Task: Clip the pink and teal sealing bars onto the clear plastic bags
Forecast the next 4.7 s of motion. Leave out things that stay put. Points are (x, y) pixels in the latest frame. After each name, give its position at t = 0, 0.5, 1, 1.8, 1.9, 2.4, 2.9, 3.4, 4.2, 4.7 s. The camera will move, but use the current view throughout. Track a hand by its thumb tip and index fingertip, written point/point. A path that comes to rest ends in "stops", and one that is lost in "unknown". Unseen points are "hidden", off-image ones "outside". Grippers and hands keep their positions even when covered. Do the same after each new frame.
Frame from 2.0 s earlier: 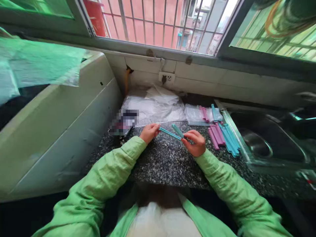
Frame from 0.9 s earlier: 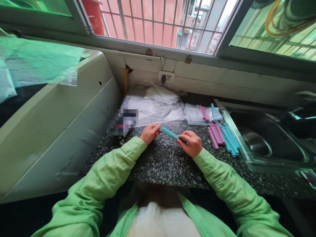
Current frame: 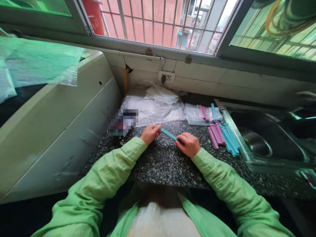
teal sealing clip: (170, 135) (171, 134) (167, 134) (166, 133) (166, 133) (166, 133) (166, 133) (168, 132) (200, 130) (221, 134)
left hand: (163, 125)/(160, 133) (166, 128)/(159, 133) (164, 126)/(157, 130) (165, 130)/(160, 131) (165, 130)/(160, 131) (165, 130)/(159, 132) (165, 130)/(159, 132) (161, 124)/(155, 129) (193, 119)/(190, 121) (215, 125)/(212, 122)
right hand: (176, 140)/(176, 140) (176, 140)/(176, 140) (172, 141)/(173, 140) (172, 140)/(172, 142) (172, 140)/(172, 142) (172, 140)/(172, 142) (172, 139)/(173, 141) (176, 140)/(177, 138) (205, 137)/(205, 137) (223, 142)/(222, 140)

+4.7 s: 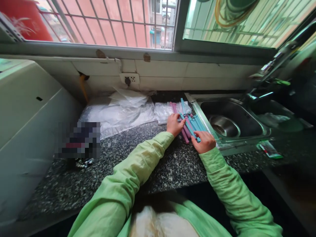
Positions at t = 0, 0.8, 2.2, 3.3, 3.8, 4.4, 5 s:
pink sealing clip: (174, 108) (174, 108) (172, 109) (150, 122) (134, 134) (134, 139) (135, 139)
small clear plastic bag: (163, 112) (163, 112) (160, 109) (145, 131) (131, 145) (129, 149) (130, 151)
left hand: (184, 119)/(181, 118) (190, 120)/(187, 118) (173, 111)/(170, 110) (146, 118)/(144, 115) (129, 131)/(126, 129) (130, 135)/(128, 137) (131, 135)/(130, 137)

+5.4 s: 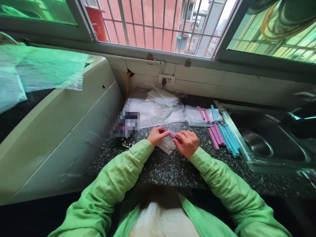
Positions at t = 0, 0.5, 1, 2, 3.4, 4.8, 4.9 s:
left hand: (172, 132)/(168, 134) (173, 134)/(170, 135) (172, 132)/(169, 136) (170, 127)/(167, 137) stops
right hand: (173, 139)/(175, 136) (173, 139)/(176, 139) (174, 140)/(176, 140) (174, 141)/(176, 142) (174, 141)/(177, 143) (176, 140)/(177, 141) (176, 140)/(178, 140)

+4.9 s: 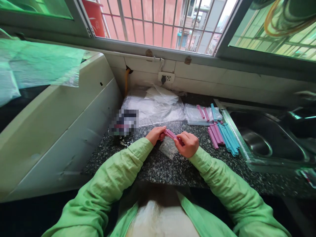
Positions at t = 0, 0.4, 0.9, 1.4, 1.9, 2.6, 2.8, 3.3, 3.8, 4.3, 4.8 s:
pink sealing clip: (171, 135) (173, 135) (173, 134) (171, 132) (172, 132) (175, 133) (177, 134) (180, 133) (181, 133) stops
small clear plastic bag: (168, 147) (169, 147) (168, 144) (166, 140) (166, 138) (167, 136) (167, 136) stops
left hand: (169, 125)/(166, 134) (171, 132)/(165, 136) (170, 131)/(164, 134) (166, 128)/(162, 131) (166, 126)/(161, 130) (165, 124)/(160, 128) (164, 124)/(160, 127) (163, 123)/(158, 127) stops
right hand: (175, 139)/(177, 139) (176, 138)/(177, 138) (175, 138)/(177, 136) (176, 136)/(177, 136) (178, 135)/(178, 134) (180, 134)/(181, 136) stops

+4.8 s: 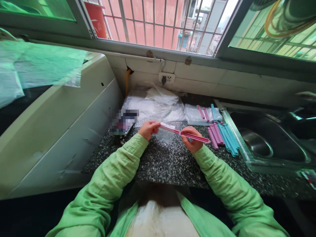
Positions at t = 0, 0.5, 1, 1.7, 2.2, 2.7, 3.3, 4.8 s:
pink sealing clip: (182, 134) (182, 134) (181, 133) (180, 135) (182, 134) (188, 132) (196, 128) (194, 127)
small clear plastic bag: (166, 134) (167, 134) (167, 135) (165, 139) (165, 138) (167, 137) (168, 115) (168, 101)
left hand: (163, 122)/(157, 126) (164, 124)/(160, 128) (165, 124)/(160, 127) (165, 127)/(162, 128) (164, 127)/(161, 127) (168, 128)/(164, 129) (171, 104)/(169, 105) (168, 96)/(168, 97)
right hand: (182, 135)/(181, 133) (180, 134)/(179, 133) (180, 134)/(179, 133) (179, 136)/(177, 135) (182, 136)/(181, 134) (187, 133)/(186, 133) (194, 129)/(193, 129) (193, 128)/(192, 128)

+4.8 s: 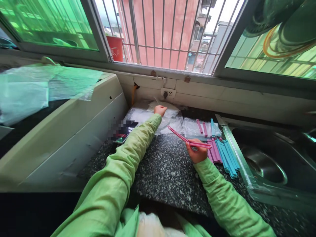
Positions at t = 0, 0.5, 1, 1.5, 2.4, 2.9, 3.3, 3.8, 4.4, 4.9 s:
pink sealing clip: (188, 141) (185, 144) (174, 149) (172, 149) (170, 150) (170, 151) (170, 151) (169, 151) (167, 151) (166, 150)
left hand: (167, 109)/(166, 110) (159, 130)/(158, 136) (153, 131)/(151, 139) (153, 133)/(149, 140) (153, 133)/(150, 140) (154, 134)/(151, 141) (155, 135)/(152, 143) (156, 137)/(152, 144) (157, 139)/(154, 145) (157, 140)/(154, 146)
right hand: (187, 142)/(186, 142) (184, 146)/(183, 145) (173, 150)/(172, 151) (170, 151)/(170, 151) (177, 150)/(176, 148) (175, 151)/(175, 150) (175, 151)/(175, 150) (175, 152)/(174, 150) (174, 152)/(172, 149) (172, 153)/(170, 149)

